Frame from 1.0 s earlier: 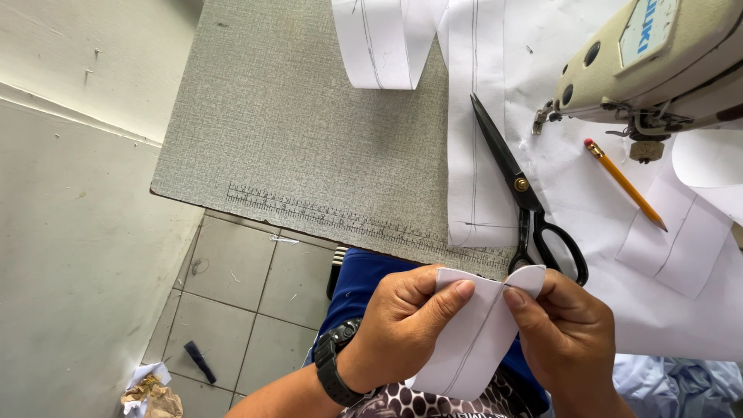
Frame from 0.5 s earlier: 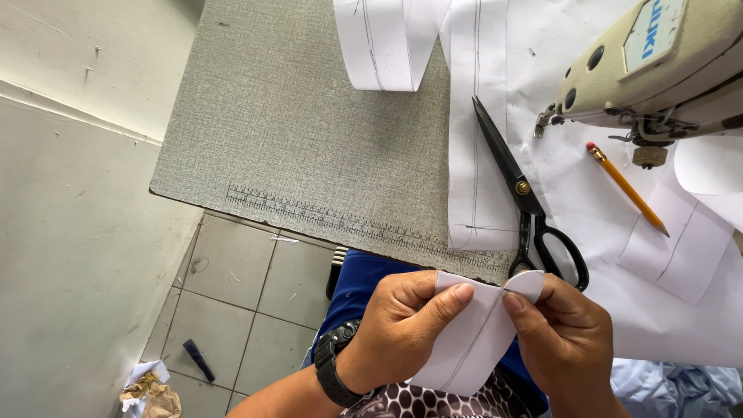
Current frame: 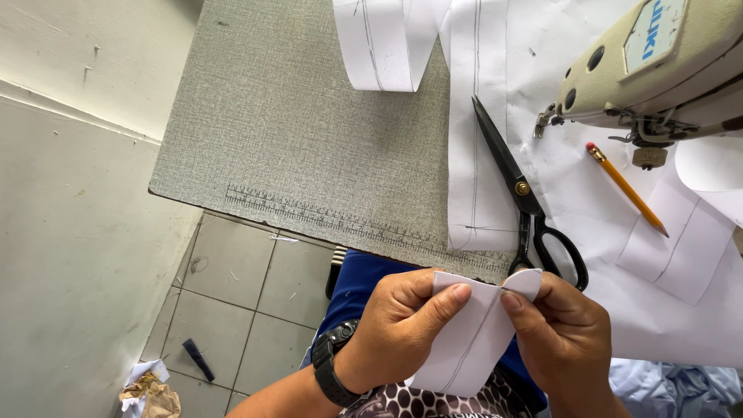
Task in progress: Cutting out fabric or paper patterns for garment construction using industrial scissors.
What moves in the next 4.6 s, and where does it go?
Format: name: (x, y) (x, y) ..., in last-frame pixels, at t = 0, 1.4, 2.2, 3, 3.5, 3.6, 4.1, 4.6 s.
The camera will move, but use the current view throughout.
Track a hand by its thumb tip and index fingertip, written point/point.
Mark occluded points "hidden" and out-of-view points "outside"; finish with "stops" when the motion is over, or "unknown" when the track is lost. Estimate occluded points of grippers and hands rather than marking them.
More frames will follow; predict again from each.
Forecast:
white collar pattern piece with rounded tab: (470, 332) (460, 339) (466, 341) (466, 345) stops
left hand: (462, 295)/(474, 307) (466, 312)/(463, 306) (473, 324)/(472, 314) (473, 326)/(472, 320) (476, 330)/(474, 324) stops
right hand: (511, 304)/(505, 296) (488, 308)/(480, 311) (494, 320)/(488, 323) (493, 326)/(487, 324) stops

